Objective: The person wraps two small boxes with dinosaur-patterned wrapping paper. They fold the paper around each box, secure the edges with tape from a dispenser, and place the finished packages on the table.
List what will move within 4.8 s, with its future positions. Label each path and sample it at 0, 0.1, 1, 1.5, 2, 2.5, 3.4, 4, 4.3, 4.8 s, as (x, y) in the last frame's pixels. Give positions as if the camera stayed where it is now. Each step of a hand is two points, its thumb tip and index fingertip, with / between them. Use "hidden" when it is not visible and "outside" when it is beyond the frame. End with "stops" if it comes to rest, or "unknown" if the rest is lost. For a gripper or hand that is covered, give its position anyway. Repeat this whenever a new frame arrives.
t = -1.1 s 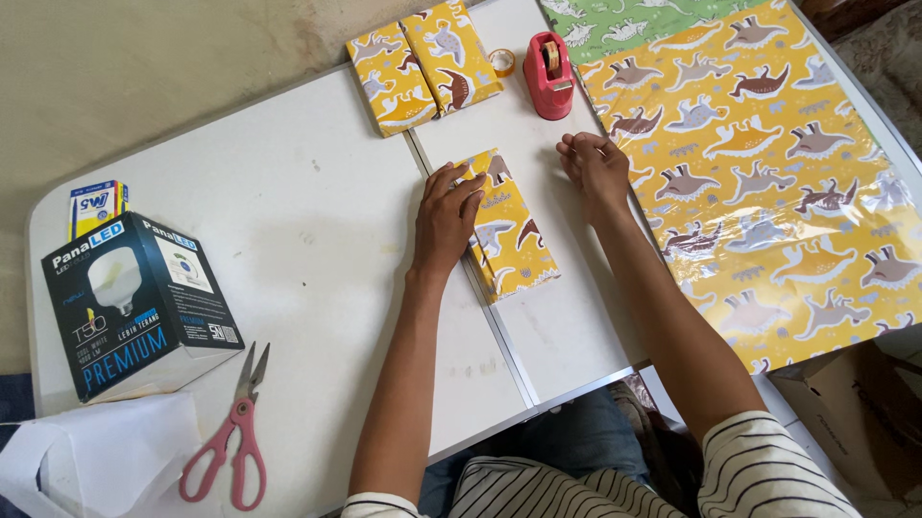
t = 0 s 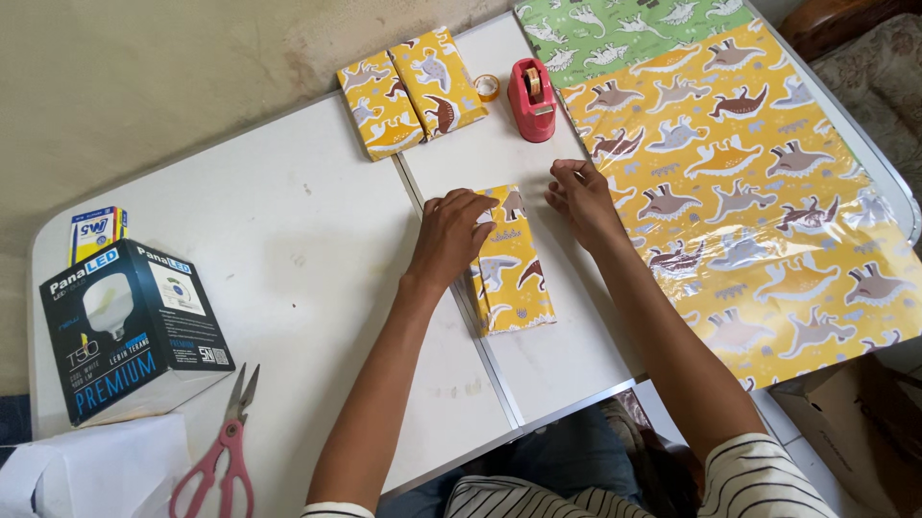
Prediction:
strip of clear tape: hidden hidden (540, 159) (550, 148) (543, 136) (561, 143) (581, 189) (587, 186) (583, 186) hidden
left hand: (490, 228)/(492, 204) (493, 225)/(493, 196) (548, 136)/(535, 145) (543, 143)/(537, 148) (544, 147)/(538, 155) (559, 155)/(549, 163) (535, 151)/(538, 142) (529, 145)/(534, 129) (538, 140)/(542, 127) (530, 122)/(523, 103)
right hand: (558, 165)/(558, 170) (558, 163)/(556, 168) (542, 165)/(553, 165) (556, 141)/(557, 143) (549, 115)/(547, 128) (559, 112)/(549, 126) (595, 205)/(594, 206) (594, 218)/(595, 213) (613, 223)/(599, 217) (607, 181)/(602, 166)

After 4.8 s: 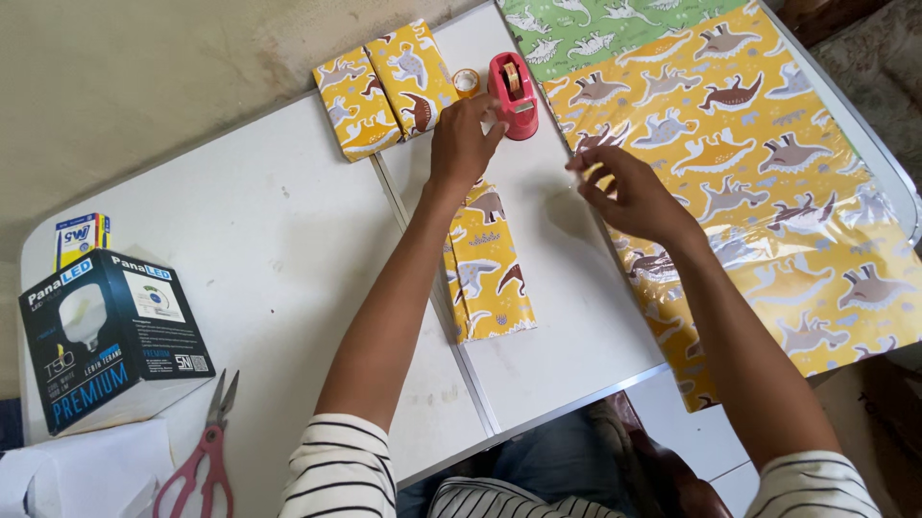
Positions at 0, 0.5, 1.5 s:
strip of clear tape: hidden (528, 109) (536, 126)
left hand: (504, 127)/(497, 106) (529, 137)/(480, 52) (525, 130)/(520, 55)
right hand: (583, 189)/(578, 173) (533, 114)/(536, 128) (551, 143)/(544, 150)

